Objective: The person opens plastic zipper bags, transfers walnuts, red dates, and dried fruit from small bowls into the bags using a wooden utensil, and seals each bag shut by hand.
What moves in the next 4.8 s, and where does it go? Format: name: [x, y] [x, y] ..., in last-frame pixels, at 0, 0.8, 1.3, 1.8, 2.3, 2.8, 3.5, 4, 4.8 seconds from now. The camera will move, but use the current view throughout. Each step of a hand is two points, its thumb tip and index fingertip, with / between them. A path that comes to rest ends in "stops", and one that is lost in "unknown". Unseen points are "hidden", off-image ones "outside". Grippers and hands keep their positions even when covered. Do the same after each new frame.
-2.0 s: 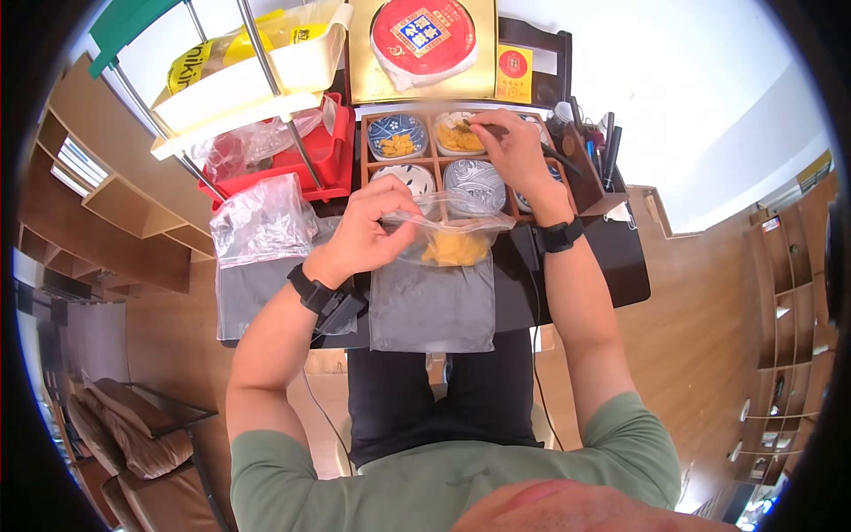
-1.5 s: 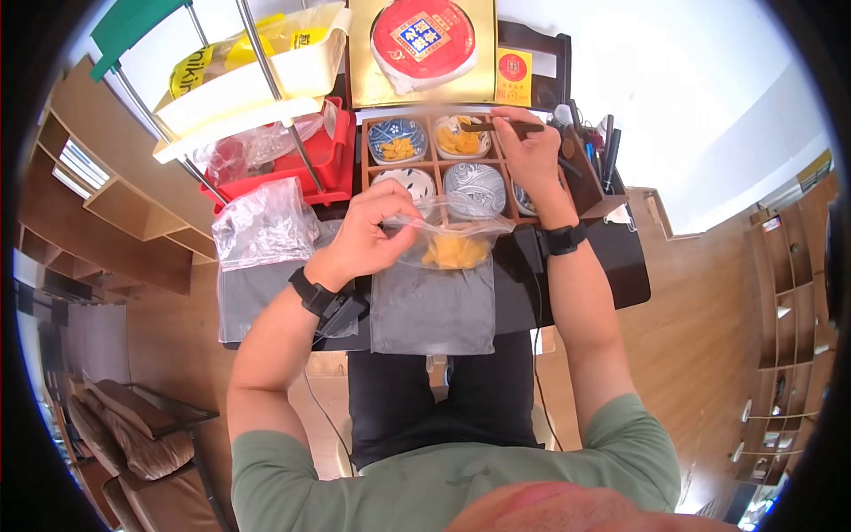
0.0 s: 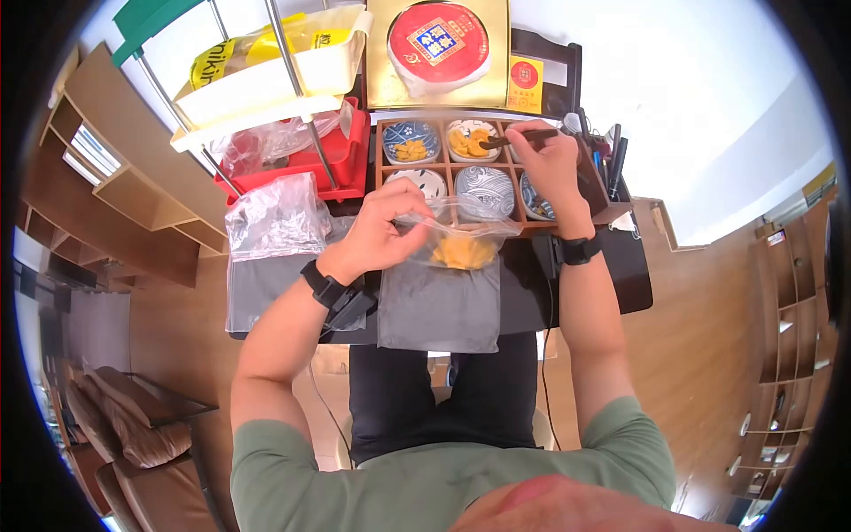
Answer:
right hand: [512, 134]/[516, 132] [509, 130]/[512, 134] [514, 129]/[512, 133] [503, 135]/[506, 129] [502, 140]/[500, 129] [497, 141]/[498, 132] [492, 143]/[499, 136] [497, 146]/[501, 137] [514, 135]/[515, 130]

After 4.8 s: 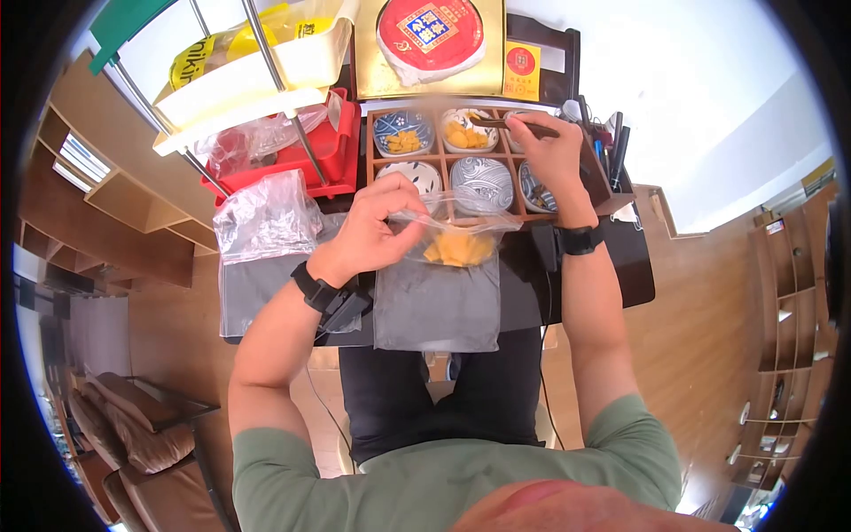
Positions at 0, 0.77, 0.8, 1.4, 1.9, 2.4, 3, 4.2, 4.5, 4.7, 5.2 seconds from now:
dark wooden tongs: [515, 126] [514, 187] [516, 191] [515, 132] [511, 136] [509, 137] [516, 136] [512, 141] [526, 132] [535, 128] [514, 181]
right hand: [511, 124]/[513, 119] [520, 175]/[514, 175] [519, 181]/[513, 181] [516, 127]/[518, 125] [510, 129]/[510, 129] [507, 129]/[506, 124] [515, 126]/[515, 122] [509, 130]/[509, 123] [524, 123]/[525, 114] [541, 117]/[542, 106] [521, 164]/[513, 158]

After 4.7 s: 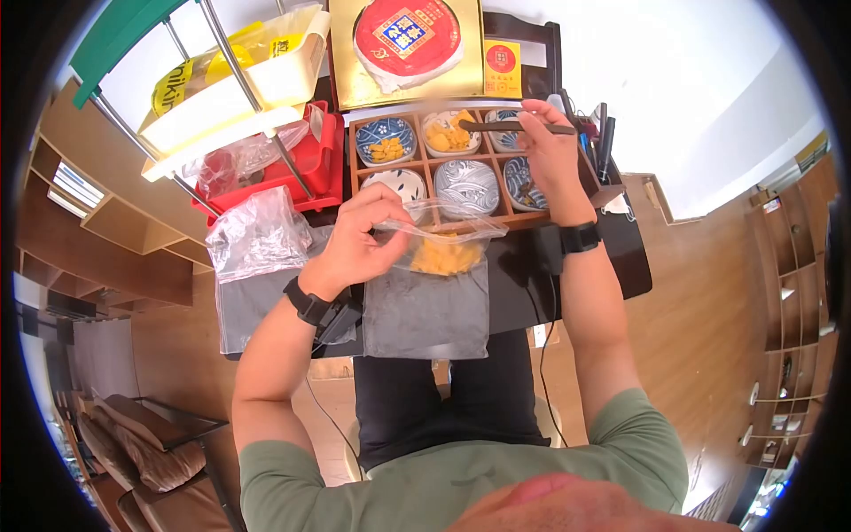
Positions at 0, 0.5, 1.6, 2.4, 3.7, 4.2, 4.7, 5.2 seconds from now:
dark wooden tongs: [516, 126] [496, 183] [480, 144] [476, 141] [480, 139] [509, 134] [509, 147] [484, 137]
right hand: [521, 114]/[522, 104] [502, 165]/[493, 159] [476, 139]/[475, 133] [470, 135]/[471, 127] [474, 127]/[474, 120] [518, 119]/[512, 103] [525, 135]/[518, 140] [474, 140]/[475, 130]

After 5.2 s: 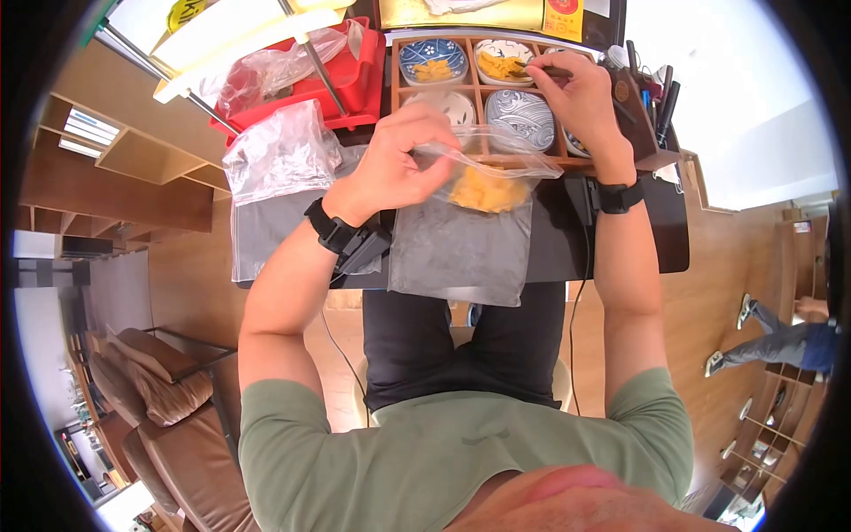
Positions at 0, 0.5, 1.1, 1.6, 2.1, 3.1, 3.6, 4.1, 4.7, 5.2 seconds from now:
dark wooden tongs: [547, 70] [540, 72] [541, 69] [534, 71] [550, 65] [579, 64] [534, 70] [537, 66] [536, 72] [544, 69]
right hand: [535, 71]/[537, 61] [526, 72]/[527, 62] [534, 64]/[534, 55] [524, 71]/[524, 64] [543, 58]/[541, 47] [577, 53]/[574, 52] [523, 60]/[530, 59] [529, 59]/[530, 54] [520, 67]/[522, 63] [536, 58]/[535, 44]

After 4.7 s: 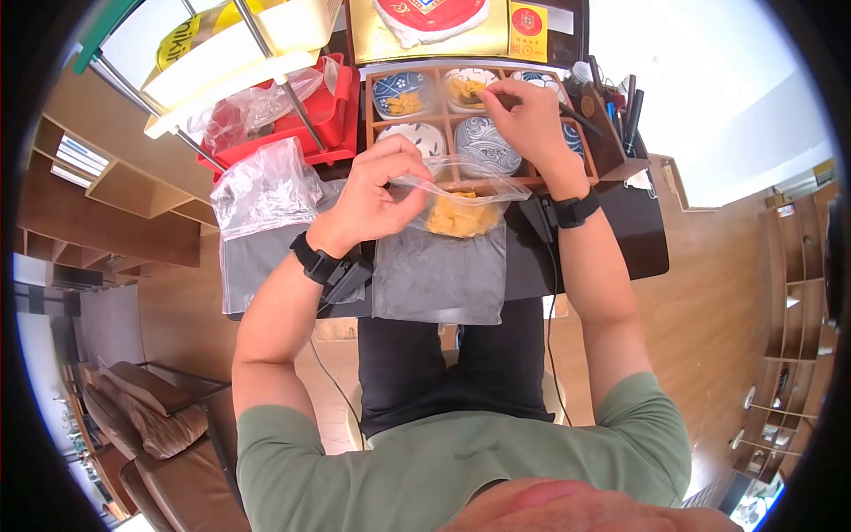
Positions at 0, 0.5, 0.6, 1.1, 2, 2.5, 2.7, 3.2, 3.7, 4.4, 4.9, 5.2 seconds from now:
dark wooden tongs: [500, 97] [508, 93] [509, 93] [525, 89] [520, 85] [502, 89] [499, 88] [495, 89] [506, 86] [528, 85] [493, 88] [495, 85]
right hand: [485, 94]/[486, 90] [499, 84]/[498, 70] [502, 82]/[500, 70] [520, 78]/[518, 65] [514, 78]/[518, 75] [492, 84]/[498, 84] [484, 85]/[491, 80] [484, 82]/[487, 74] [497, 78]/[493, 66] [528, 80]/[520, 79] [472, 89]/[477, 78] [479, 82]/[477, 77]

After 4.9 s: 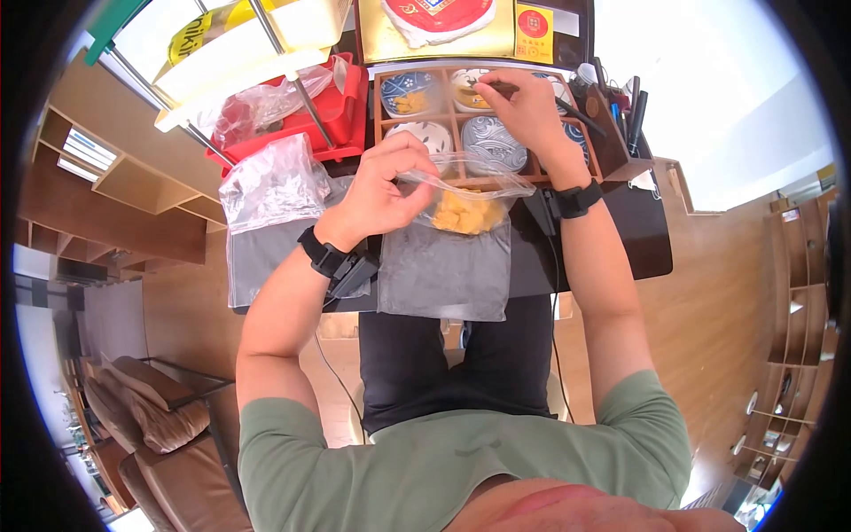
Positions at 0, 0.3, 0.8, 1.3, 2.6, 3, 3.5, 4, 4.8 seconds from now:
dark wooden tongs: [499, 88] [501, 85] [509, 85] [544, 141] [509, 94] [516, 85] [519, 82] [513, 81] [504, 90]
right hand: [478, 88]/[483, 78] [485, 82]/[484, 77] [500, 75]/[496, 65] [541, 139]/[534, 135] [496, 96]/[494, 91] [500, 83]/[501, 79] [511, 67]/[530, 90] [512, 76]/[518, 84] [494, 90]/[495, 86]

